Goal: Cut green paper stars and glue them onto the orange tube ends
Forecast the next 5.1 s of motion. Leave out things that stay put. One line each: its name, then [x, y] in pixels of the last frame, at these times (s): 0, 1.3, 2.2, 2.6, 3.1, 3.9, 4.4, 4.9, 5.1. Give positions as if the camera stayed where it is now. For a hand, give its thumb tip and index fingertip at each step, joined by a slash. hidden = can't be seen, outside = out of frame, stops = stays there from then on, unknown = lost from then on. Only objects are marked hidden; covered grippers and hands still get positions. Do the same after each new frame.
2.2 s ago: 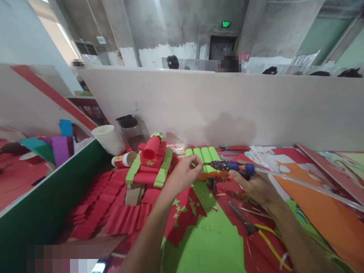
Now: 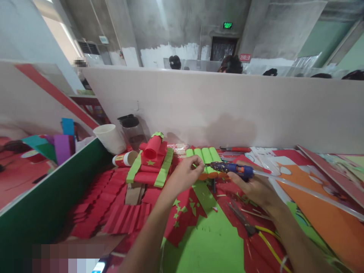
blue hot glue gun: [233, 169] [234, 168] [263, 170] [281, 153] [257, 177] hidden hidden hidden [239, 180]
row of green paper tubes with orange ends: [206, 159] [206, 159] [206, 159] [206, 159] [206, 159] [206, 159] [196, 161] [213, 150] [217, 152]
small green paper star: [205, 165] [203, 164] [197, 161] [195, 163] [194, 164] [189, 169] [184, 179] [186, 170] [186, 166]
left hand: [204, 166]/[203, 170] [201, 165]/[200, 169] [194, 162]/[192, 166] [192, 163]/[190, 167] [191, 165]/[190, 168] [186, 170]/[183, 174] [181, 179]/[180, 182] [181, 172]/[181, 176] [183, 167]/[181, 172]
right hand: [229, 171]/[230, 176] [231, 171]/[230, 176] [274, 179]/[253, 189] [277, 177]/[272, 174] [260, 190]/[259, 186] [236, 175]/[223, 161] [225, 174]/[211, 166] [230, 160]/[234, 148] [239, 162]/[238, 147]

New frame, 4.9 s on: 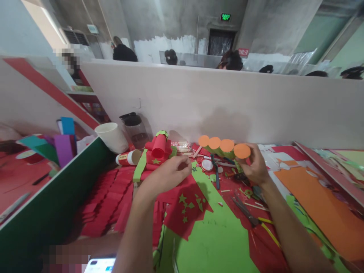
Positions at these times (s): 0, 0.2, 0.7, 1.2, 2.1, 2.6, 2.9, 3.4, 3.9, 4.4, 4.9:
row of green paper tubes with orange ends: [223, 149] [229, 151] [224, 167] [222, 173] [220, 175] [219, 176] [219, 176] [219, 176] [220, 173] [240, 161] [239, 160]
small green paper star: [195, 168] [194, 164] [195, 165] hidden hidden hidden hidden hidden hidden [212, 165] hidden
left hand: [190, 170]/[190, 174] [192, 166]/[190, 170] [192, 172]/[188, 172] [190, 176]/[187, 178] [192, 180]/[188, 183] [191, 180]/[188, 183] [192, 180]/[188, 183] [194, 179]/[192, 183] [197, 176]/[193, 180] [207, 163]/[212, 158] [215, 164]/[217, 157]
right hand: [236, 157]/[239, 146] [245, 159]/[244, 145] [244, 172]/[231, 160] [242, 176]/[222, 165] [239, 177]/[219, 169] [236, 178]/[218, 169] [236, 178]/[217, 171] [237, 178]/[217, 169] [237, 176]/[220, 165] [259, 162]/[256, 150] [255, 162]/[255, 149]

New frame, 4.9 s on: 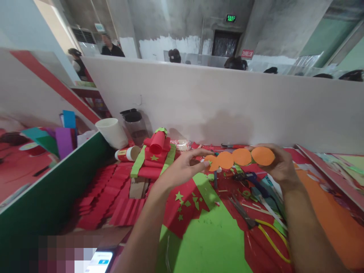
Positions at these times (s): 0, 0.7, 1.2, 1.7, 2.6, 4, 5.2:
left hand: [213, 162]/[215, 155] [212, 163]/[212, 158] [213, 160]/[214, 156] [199, 150]/[202, 155] [215, 157]/[205, 162] [193, 154]/[198, 152] [210, 160]/[210, 151]

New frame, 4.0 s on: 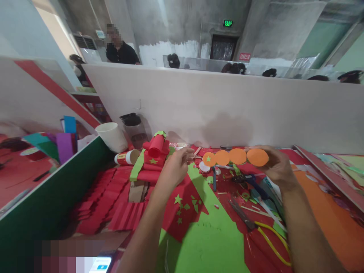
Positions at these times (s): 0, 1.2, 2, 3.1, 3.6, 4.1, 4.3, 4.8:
row of green paper tubes with orange ends: [233, 158] [229, 159] [233, 154] [242, 149] [245, 149] [242, 151] [239, 152] [232, 154]
small green paper star: [209, 159] [205, 160] [209, 154] [216, 145] [219, 143] [215, 145] [214, 147] [208, 152]
small green paper star: [181, 206] [181, 206] [181, 206] hidden hidden hidden [188, 202] [198, 187]
left hand: [192, 157]/[197, 154] [208, 162]/[209, 154] [197, 166]/[199, 162] [176, 209]/[183, 204] [181, 203]/[187, 201] [180, 204]/[185, 203] [181, 204]/[185, 203] [195, 188]/[198, 190]
right hand: [252, 163]/[252, 151] [248, 163]/[247, 151] [251, 161]/[252, 148] [258, 153]/[269, 134] [262, 152]/[271, 133] [259, 152]/[267, 134] [255, 153]/[264, 135] [249, 155]/[252, 140]

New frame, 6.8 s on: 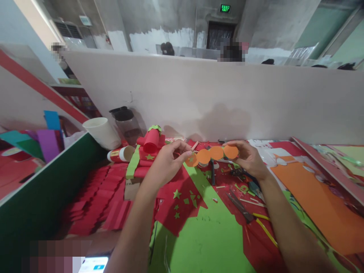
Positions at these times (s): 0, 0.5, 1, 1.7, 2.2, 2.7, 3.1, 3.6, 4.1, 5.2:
row of green paper tubes with orange ends: [211, 155] [210, 153] [211, 148] stops
small green paper star: hidden hidden hidden hidden [207, 162] [208, 164] [207, 165] [207, 165] [207, 165] [196, 175]
left hand: [193, 152]/[191, 154] [196, 157]/[194, 163] [192, 147]/[191, 149] [202, 161]/[199, 161] [209, 163]/[207, 160] [207, 162]/[206, 166] [207, 165]/[205, 170] [208, 166]/[207, 171] [206, 169]/[206, 173] [192, 178]/[191, 179]
right hand: [228, 159]/[228, 145] [228, 158]/[226, 145] [230, 153]/[228, 141] [231, 159]/[218, 153] [210, 163]/[208, 164] [210, 163]/[212, 167] [210, 165]/[211, 169] stops

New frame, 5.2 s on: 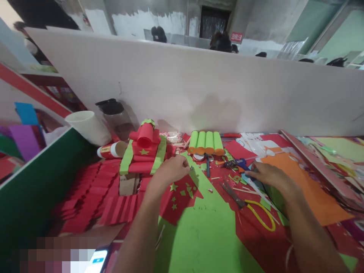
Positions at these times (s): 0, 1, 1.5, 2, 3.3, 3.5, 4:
blue hot glue gun: [239, 164] [236, 149] [236, 155] [241, 154] [232, 174] stops
small green paper star: [191, 168] [196, 164] [198, 165] [197, 164] [203, 167] stops
left hand: [187, 171]/[187, 172] [196, 165]/[194, 169] [196, 164]/[194, 168] [197, 163]/[195, 167] [201, 165]/[199, 170] stops

